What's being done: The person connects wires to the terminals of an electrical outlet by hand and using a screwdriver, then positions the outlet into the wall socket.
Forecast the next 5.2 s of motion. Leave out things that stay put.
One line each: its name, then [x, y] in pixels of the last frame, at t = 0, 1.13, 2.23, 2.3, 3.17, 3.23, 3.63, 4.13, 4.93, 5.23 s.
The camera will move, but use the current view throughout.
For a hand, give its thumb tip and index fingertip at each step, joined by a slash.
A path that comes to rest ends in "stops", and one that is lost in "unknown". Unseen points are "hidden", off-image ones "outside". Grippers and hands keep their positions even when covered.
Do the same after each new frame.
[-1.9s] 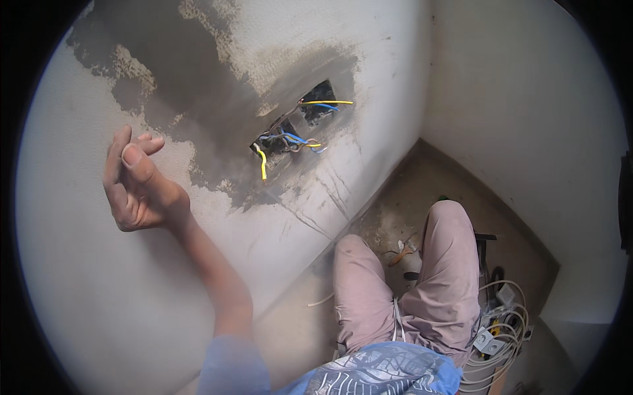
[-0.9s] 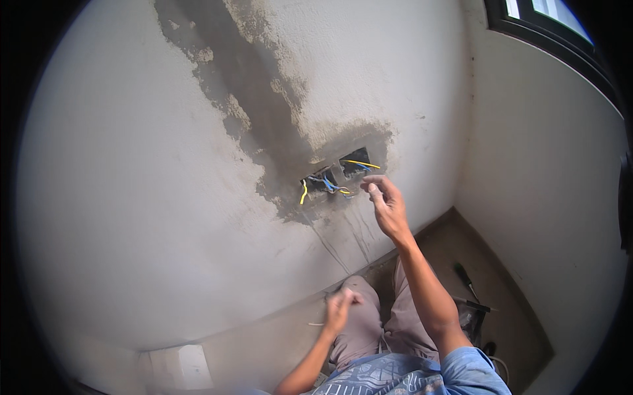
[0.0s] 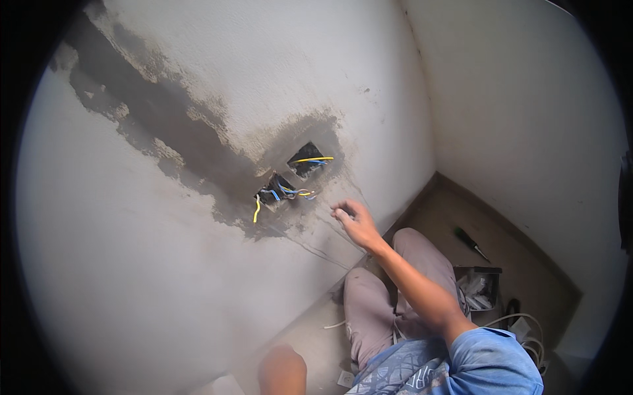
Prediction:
bunch of short twisted blue and yellow wires: [285, 193] [285, 191] [278, 195] [277, 196] [275, 189] [274, 191] [274, 191] [271, 194] [280, 192] [278, 194]
right hand: [337, 212]/[332, 209] [312, 164]/[308, 160] [311, 166]/[315, 166] [311, 168]/[315, 168] [309, 170]/[317, 165] [309, 166]/[317, 162] [312, 170]/[317, 175] [315, 174]/[321, 182] [316, 159]/[322, 160] [315, 160]/[321, 160]

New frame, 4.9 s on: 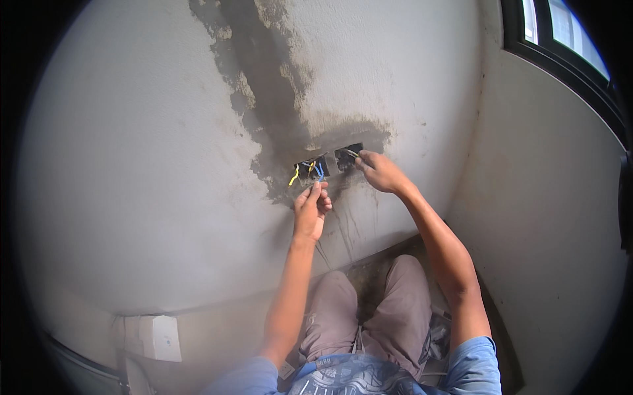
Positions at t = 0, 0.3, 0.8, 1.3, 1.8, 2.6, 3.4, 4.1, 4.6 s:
bunch of long yellow and blue wires: [353, 155] [351, 155] [353, 160] [356, 157] [356, 162] [359, 168] stops
left hand: [316, 182]/[323, 183] [315, 179]/[317, 191] [325, 180]/[334, 180] [322, 184]/[330, 179] [310, 171]/[313, 176] [312, 177]/[311, 177] [309, 174]/[307, 169] [314, 178]/[316, 162] [314, 177]/[315, 165]
right hand: [358, 159]/[361, 162] [356, 159]/[360, 162] [356, 169]/[362, 172] [358, 163]/[361, 168] [364, 172]/[364, 163] [319, 167]/[320, 168] [322, 168]/[323, 174] [324, 165]/[321, 180] [317, 173]/[312, 188]

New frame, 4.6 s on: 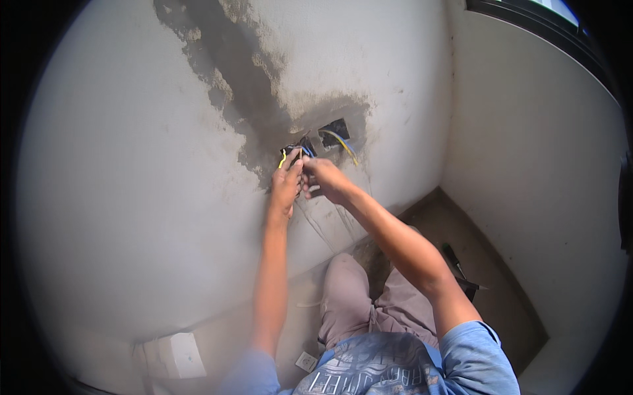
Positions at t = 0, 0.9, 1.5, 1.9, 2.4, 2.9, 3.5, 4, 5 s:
bunch of long yellow and blue wires: [344, 145] [327, 139] [327, 136] [329, 137] [332, 139] [333, 135] [331, 138] [337, 135] [334, 146]
left hand: [300, 161]/[299, 150] [294, 146]/[301, 154] [292, 151]/[300, 151] [293, 151]/[301, 152] [319, 178]/[316, 166] [297, 156]/[300, 156] [296, 153]/[305, 166] [304, 153]/[315, 170] [346, 327]/[339, 312]
right hand: [302, 157]/[300, 173] [327, 137]/[336, 142] [332, 135]/[334, 148] [337, 138]/[340, 147] [341, 144]/[343, 153] [340, 138]/[343, 147] [338, 142]/[339, 142] [346, 145]/[346, 141] [344, 215]/[354, 231]

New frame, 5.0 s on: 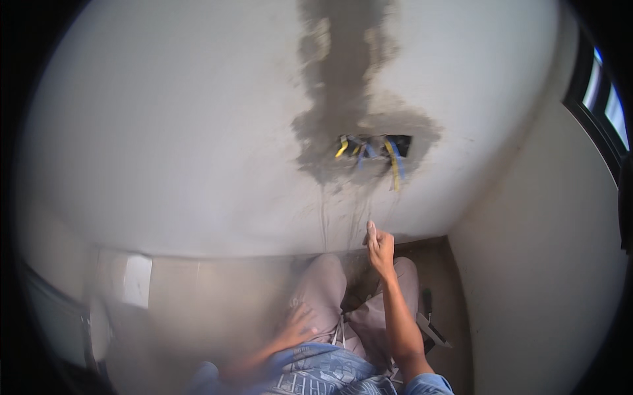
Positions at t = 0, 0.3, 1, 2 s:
white square electrical outlet: [256, 337] [256, 337] [249, 334] [372, 289]
left hand: [313, 325]/[313, 308] [289, 344]/[291, 344] [258, 330]/[235, 330] [353, 293]/[347, 260]
right hand: [369, 225]/[370, 243] [359, 292]/[358, 291] [349, 285]/[350, 283] [380, 295]/[377, 274]

